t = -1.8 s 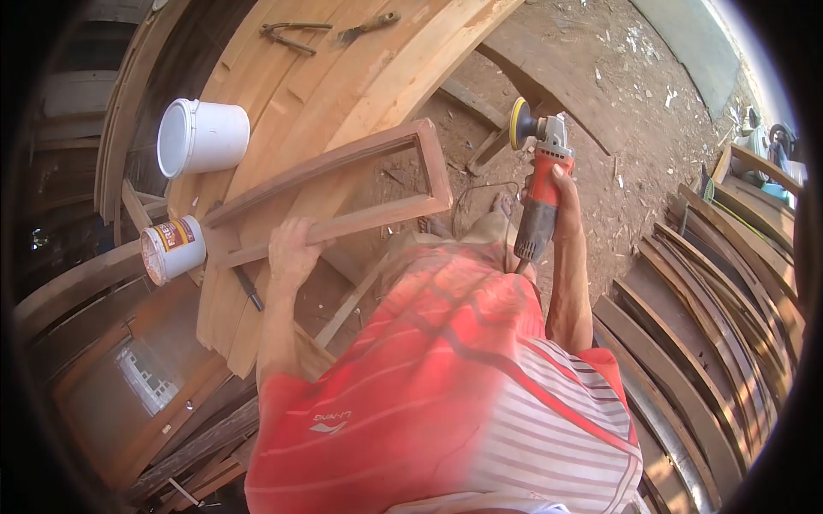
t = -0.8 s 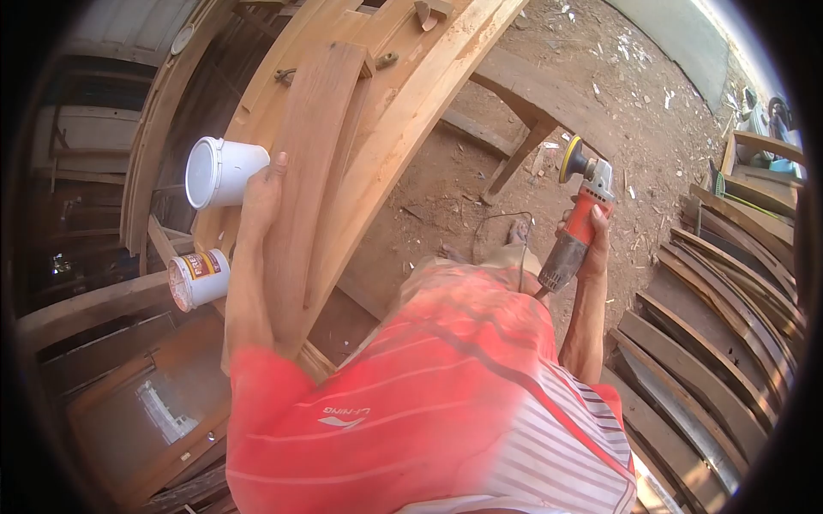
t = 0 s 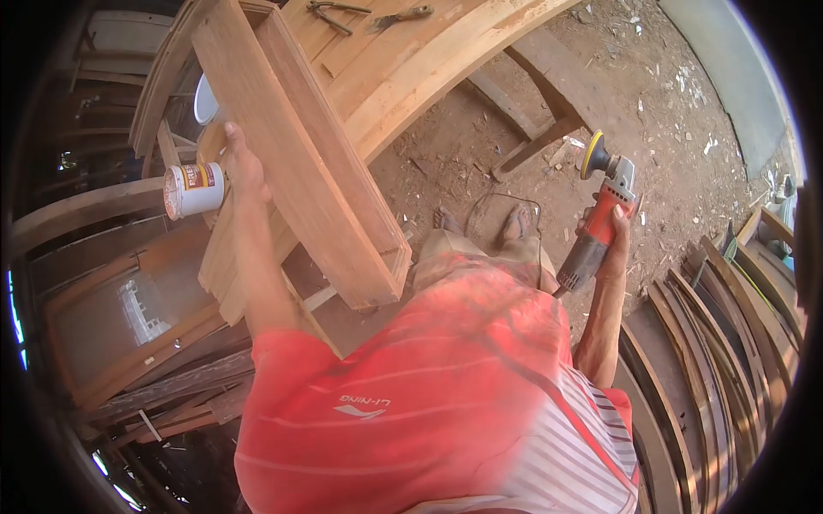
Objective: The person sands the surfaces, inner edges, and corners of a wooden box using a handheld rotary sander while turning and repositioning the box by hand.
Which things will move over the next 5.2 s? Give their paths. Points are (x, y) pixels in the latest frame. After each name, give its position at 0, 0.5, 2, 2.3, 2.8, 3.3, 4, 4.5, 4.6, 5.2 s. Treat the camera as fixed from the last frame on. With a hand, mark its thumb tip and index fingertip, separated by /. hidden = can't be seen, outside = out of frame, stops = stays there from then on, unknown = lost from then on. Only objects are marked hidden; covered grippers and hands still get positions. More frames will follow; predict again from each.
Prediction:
open wooden box frame: (306, 161) (277, 182) (329, 125) (327, 127) (323, 129) (321, 129) (323, 128) (318, 132) stops
red rotary sander with yellow disc: (606, 216) (613, 207) (524, 168) (520, 178) (509, 171) (497, 138) (541, 162) (501, 183) (497, 181) (499, 145)
left hand: (234, 118)/(259, 122) (197, 203)/(217, 179) (260, 139)/(270, 154) (261, 139)/(272, 156) (263, 141)/(274, 155) (263, 139)/(275, 155) (264, 140)/(275, 156) (269, 141)/(281, 144) (272, 142)/(283, 145) (268, 140)/(283, 151)
right hand: (618, 207)/(598, 194) (626, 201)/(607, 185) (519, 171)/(509, 144) (520, 182)/(500, 154) (512, 175)/(487, 154) (501, 134)/(480, 124) (532, 182)/(530, 151) (485, 222)/(505, 169) (478, 220)/(499, 165) (480, 172)/(492, 130)

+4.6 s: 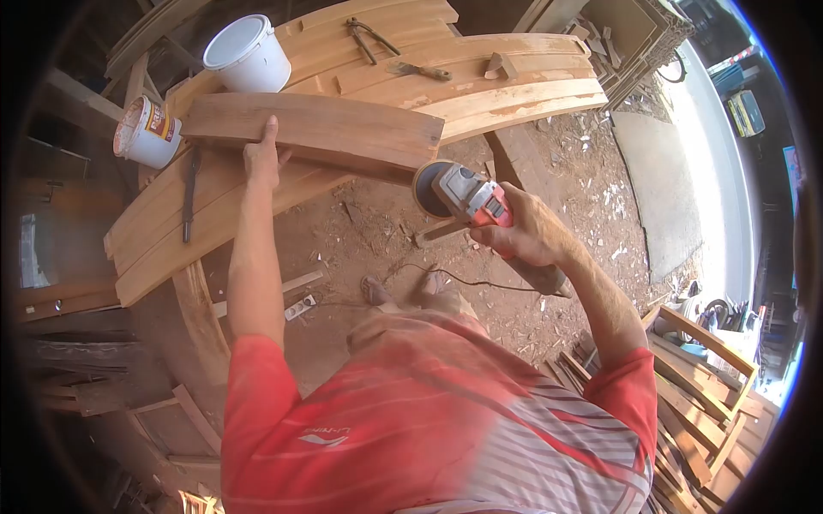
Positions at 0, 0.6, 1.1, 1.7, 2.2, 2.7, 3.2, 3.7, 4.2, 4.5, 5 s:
red rotary sander with yellow disc: (492, 213) (499, 189) (509, 172) (509, 174) (503, 206) (477, 223) (466, 239) (458, 210) (458, 221) (448, 229) (452, 229)
right hand: (477, 236)/(490, 205) (486, 202)/(491, 180) (491, 176)/(493, 155) (499, 169)/(498, 165) (501, 198)/(490, 198) (484, 208)/(465, 218) (475, 225)/(454, 235) (468, 197)/(445, 206) (468, 209)/(445, 215) (456, 216)/(436, 223) (459, 216)/(439, 223)

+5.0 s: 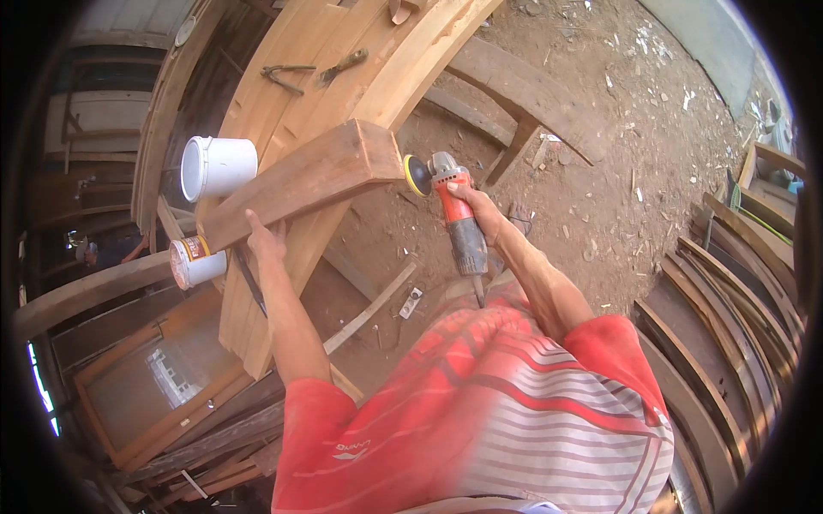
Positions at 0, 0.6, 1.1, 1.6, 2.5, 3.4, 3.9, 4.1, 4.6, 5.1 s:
open wooden box frame: (306, 177) (305, 178) (309, 198) (310, 194) (310, 188) (311, 189) stops
red rotary sander with yellow disc: (455, 199) (448, 175) (465, 191) (452, 209) (454, 236) (460, 236) (455, 228) (450, 219) (453, 214) (500, 217)
left hand: (243, 210)/(261, 217) (244, 210)/(261, 218) (245, 225)/(259, 221) (246, 222)/(261, 219) (245, 221)/(257, 214) (245, 220)/(256, 214) (245, 223)/(255, 217) (245, 221)/(255, 216) (245, 222)/(257, 219) (290, 199)/(294, 194)
right hand: (450, 186)/(442, 199) (444, 158)/(436, 174) (464, 176)/(456, 193) (451, 193)/(443, 205) (453, 226)/(443, 228) (459, 225)/(449, 229) (452, 217)/(442, 221) (448, 208)/(439, 212) (449, 203)/(442, 207) (499, 206)/(492, 212)

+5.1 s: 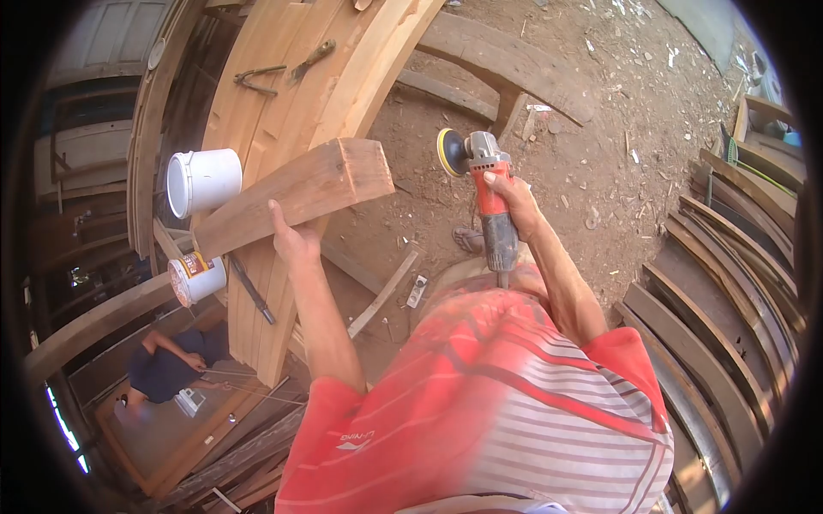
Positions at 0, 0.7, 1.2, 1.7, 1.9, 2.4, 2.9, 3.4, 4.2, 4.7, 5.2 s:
open wooden box frame: (296, 193) (301, 182) (294, 163) (303, 159) (298, 160) (288, 169) stops
red rotary sander with yellow disc: (490, 189) (532, 168) (530, 170) (532, 164) (515, 166) (456, 189) (457, 183) (448, 176) (461, 182) (458, 185) (438, 189)
left hand: (272, 199)/(278, 194) (250, 183)/(245, 186) (247, 138)/(248, 157) (259, 141)/(263, 147) (308, 181)/(278, 171) (308, 187)/(287, 186) stops
right hand: (488, 177)/(481, 185) (539, 151)/(518, 158) (535, 155)/(517, 161) (531, 153)/(518, 152) (508, 155)/(501, 152) (452, 176)/(443, 180) (448, 176)/(445, 170) (443, 161)/(433, 165) (455, 169)/(448, 173) (449, 176)/(446, 175) (431, 178)/(425, 175)

